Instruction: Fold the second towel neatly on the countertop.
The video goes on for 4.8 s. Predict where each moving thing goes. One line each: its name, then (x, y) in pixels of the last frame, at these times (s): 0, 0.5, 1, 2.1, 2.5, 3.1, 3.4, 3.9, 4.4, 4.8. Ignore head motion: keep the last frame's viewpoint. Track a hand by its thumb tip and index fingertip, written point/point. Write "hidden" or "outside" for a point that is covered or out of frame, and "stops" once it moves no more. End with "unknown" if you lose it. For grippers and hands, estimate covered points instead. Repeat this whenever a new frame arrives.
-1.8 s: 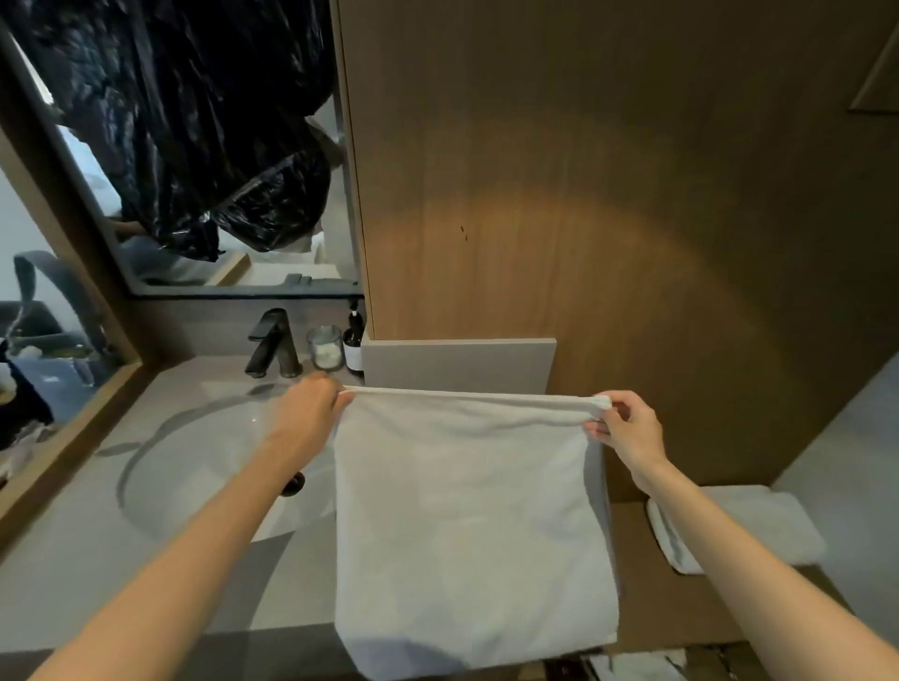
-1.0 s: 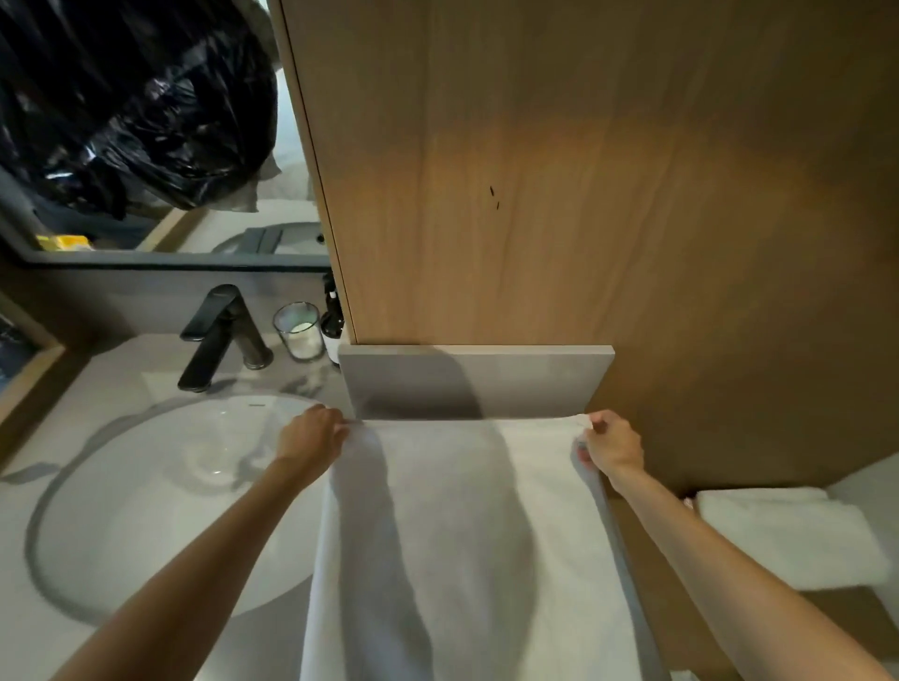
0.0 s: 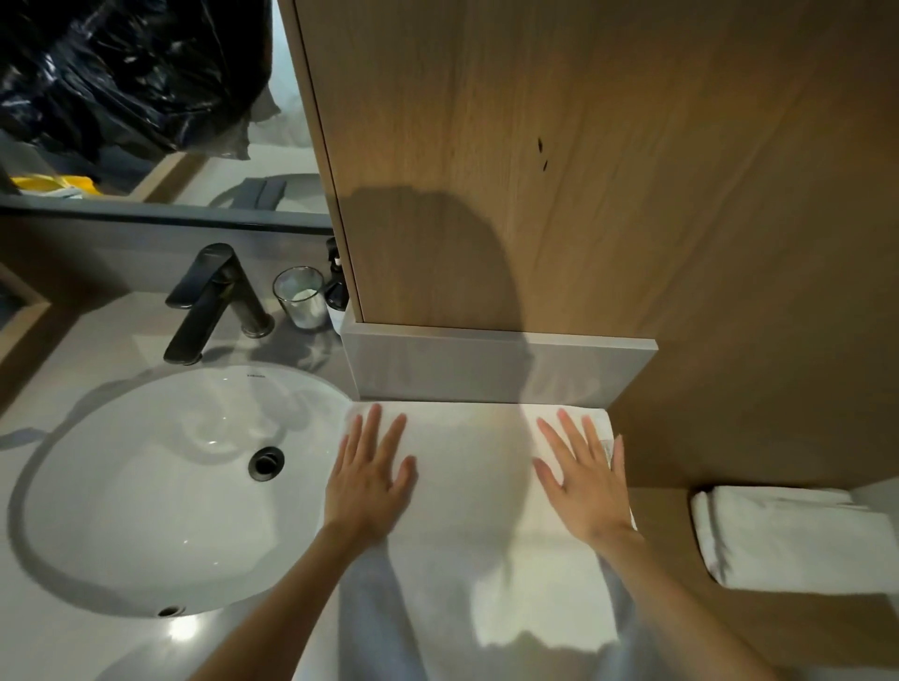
white hand towel: (480, 548) (480, 548) (480, 548) (480, 548) (480, 548) (474, 576) (477, 583) (482, 603) (495, 617) (500, 606)
left hand: (410, 456)/(400, 414) (442, 523)/(440, 478) (385, 540)/(377, 485) (377, 645)/(380, 582) (375, 643)/(379, 593) outside outside outside outside (418, 648)/(438, 610)
right hand: (539, 460)/(543, 423) (473, 522)/(467, 483) (581, 526)/(580, 482) outside/(446, 641) outside/(604, 651) outside outside outside outside outside

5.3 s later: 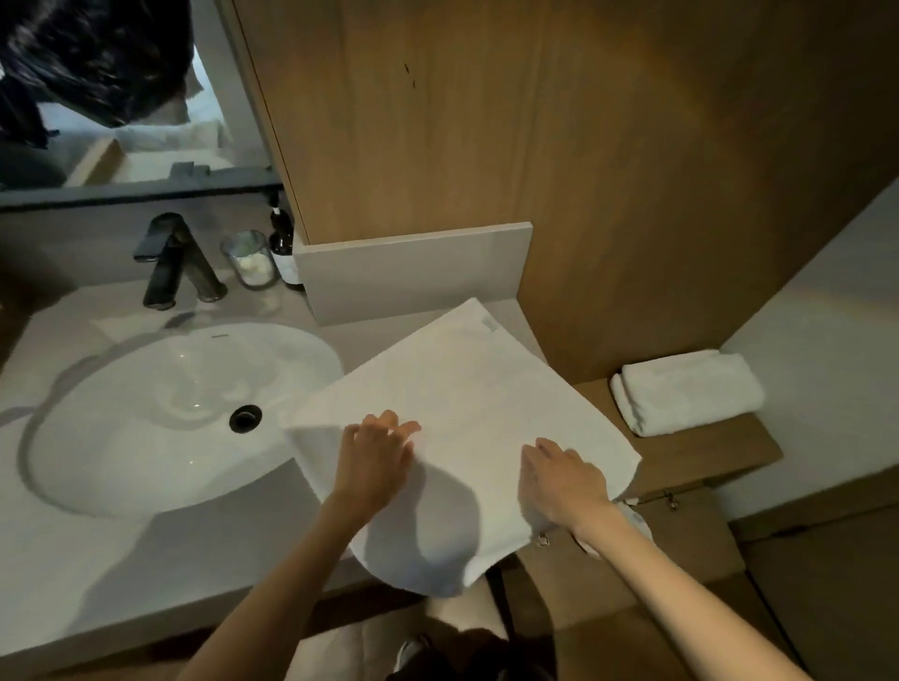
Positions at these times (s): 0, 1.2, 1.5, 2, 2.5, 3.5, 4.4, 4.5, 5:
white hand towel: (461, 442) (472, 446) (488, 443) (499, 438) (502, 426) (495, 381) (460, 381) stops
left hand: (406, 451)/(412, 439) (369, 440)/(354, 415) (388, 403)/(379, 377) (389, 424)/(397, 390) (369, 358)/(374, 331) (356, 307)/(351, 297) (327, 452)/(348, 414) (325, 452)/(350, 399) (322, 426)/(331, 410)
right hand: (539, 470)/(527, 448) (556, 394)/(557, 372) (588, 388)/(582, 363) (599, 385)/(589, 366) (616, 347)/(611, 329) (622, 311)/(614, 306) (567, 427)/(553, 382) (571, 424)/(554, 385) (551, 398)/(571, 370)

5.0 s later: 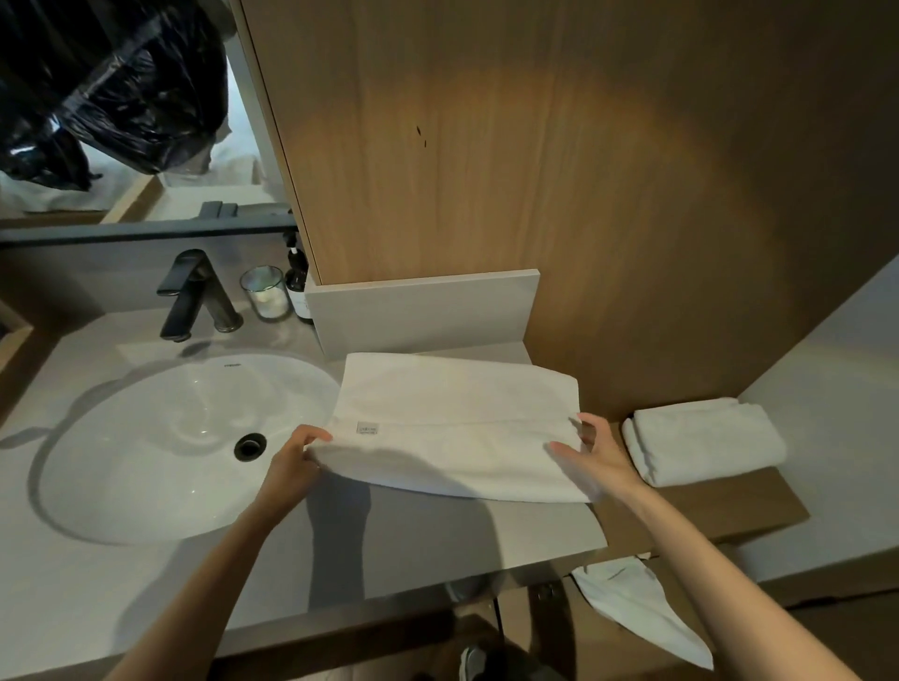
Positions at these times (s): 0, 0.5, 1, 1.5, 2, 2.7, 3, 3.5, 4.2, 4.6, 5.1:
left hand: (320, 464)/(330, 448) (329, 455)/(325, 464) (333, 432)/(325, 430) (328, 436)/(322, 446) (413, 446)/(412, 418) (416, 495)/(407, 442) (393, 527)/(399, 470) (339, 451)/(338, 450) (347, 391)/(340, 396) (355, 389)/(344, 397) (351, 383)/(338, 381)
right hand: (552, 449)/(574, 420) (560, 450)/(575, 466) (589, 462)/(595, 465) (587, 462)/(592, 465) (515, 463)/(513, 429) (516, 523)/(516, 457) (549, 519)/(523, 465) (596, 450)/(587, 444) (592, 409)/(597, 410) (590, 422)/(596, 425) (576, 430)/(576, 391)

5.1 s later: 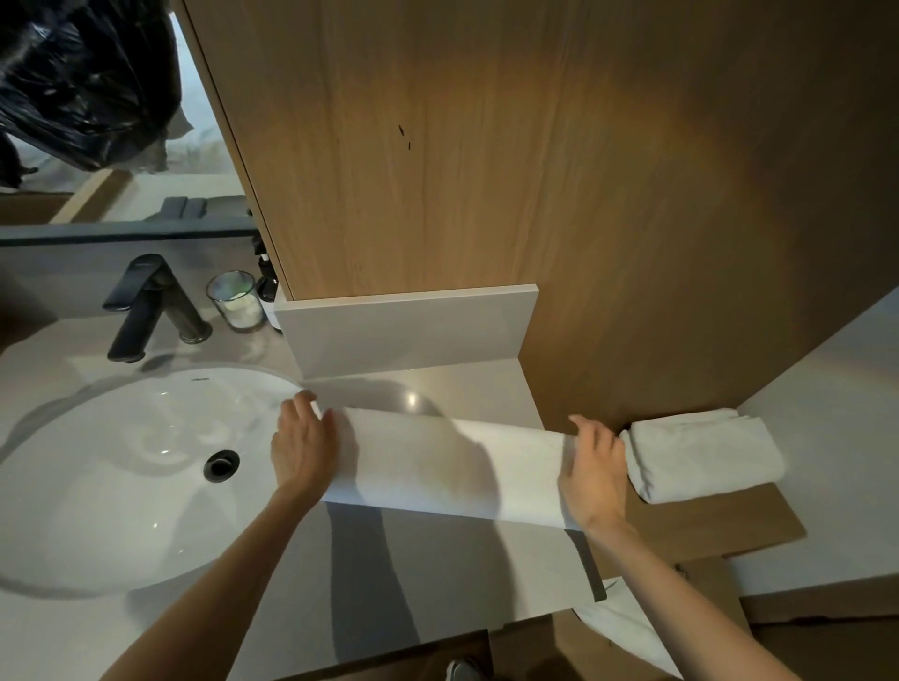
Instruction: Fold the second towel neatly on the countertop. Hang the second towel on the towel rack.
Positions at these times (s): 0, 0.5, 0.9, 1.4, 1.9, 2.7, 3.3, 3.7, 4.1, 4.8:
white hand towel: (449, 466) (456, 470) (456, 470) (456, 470) (453, 493) (507, 586) (562, 634) outside hidden hidden
left hand: (326, 409)/(313, 406) (437, 473)/(432, 435) (398, 468)/(387, 426) (396, 473)/(383, 426) (384, 497)/(383, 450) (428, 561)/(370, 532) (515, 611)/(491, 532) outside unknown
right hand: (574, 463)/(575, 419) (448, 492)/(452, 445) (498, 483)/(508, 435) (514, 470)/(514, 436) (430, 461)/(432, 429) (490, 526)/(489, 499) (619, 659)/(611, 616) outside unknown

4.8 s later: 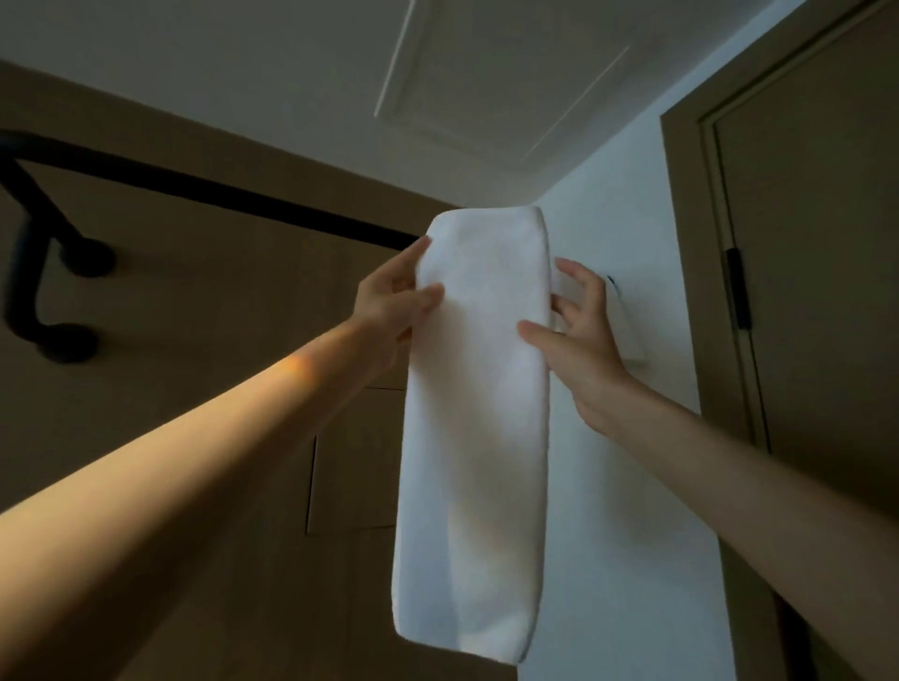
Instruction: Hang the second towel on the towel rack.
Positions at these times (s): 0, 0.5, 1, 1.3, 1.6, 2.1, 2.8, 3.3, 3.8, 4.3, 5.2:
white hand towel: (475, 435) (502, 343) (502, 301) (496, 317) (498, 334) (506, 332) (498, 323) (501, 323) (498, 324) (503, 318) (495, 358)
left hand: (442, 291)/(426, 242) (461, 224)/(448, 174) (494, 282)/(482, 226) (495, 271)/(478, 234) (490, 271)/(472, 234) (471, 299)/(449, 266) (473, 371)/(473, 327) (462, 299)/(436, 270) (476, 320)/(481, 299) (476, 302)/(489, 301) (428, 484)/(430, 422)
right hand: (522, 329)/(552, 269) (527, 250)/(521, 225) (523, 223)/(525, 199) (519, 229)/(523, 212) (505, 244)/(500, 246) (473, 264)/(478, 242) (473, 285)/(481, 241) (476, 282)/(482, 242) (478, 286)/(479, 243) (486, 312)/(485, 270) (498, 498)/(483, 449)

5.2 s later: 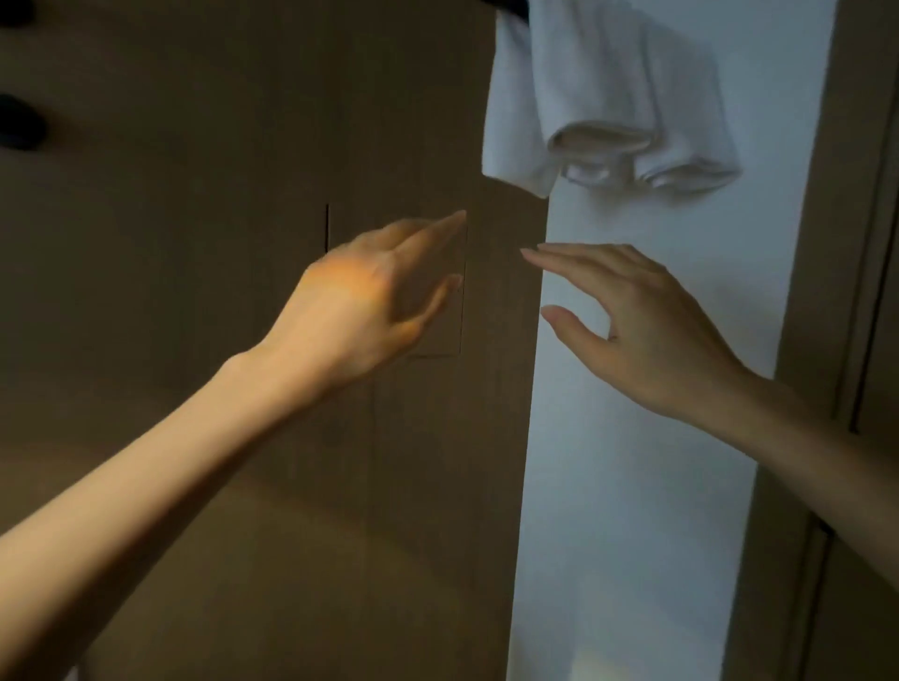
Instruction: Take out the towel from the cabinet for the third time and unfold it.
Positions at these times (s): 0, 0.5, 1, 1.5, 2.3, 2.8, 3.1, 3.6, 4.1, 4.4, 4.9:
left hand: (460, 279)/(463, 203) outside/(388, 573) outside outside outside outside outside outside outside outside outside
right hand: (544, 305)/(528, 250) outside/(499, 627) outside outside outside outside outside outside outside outside outside

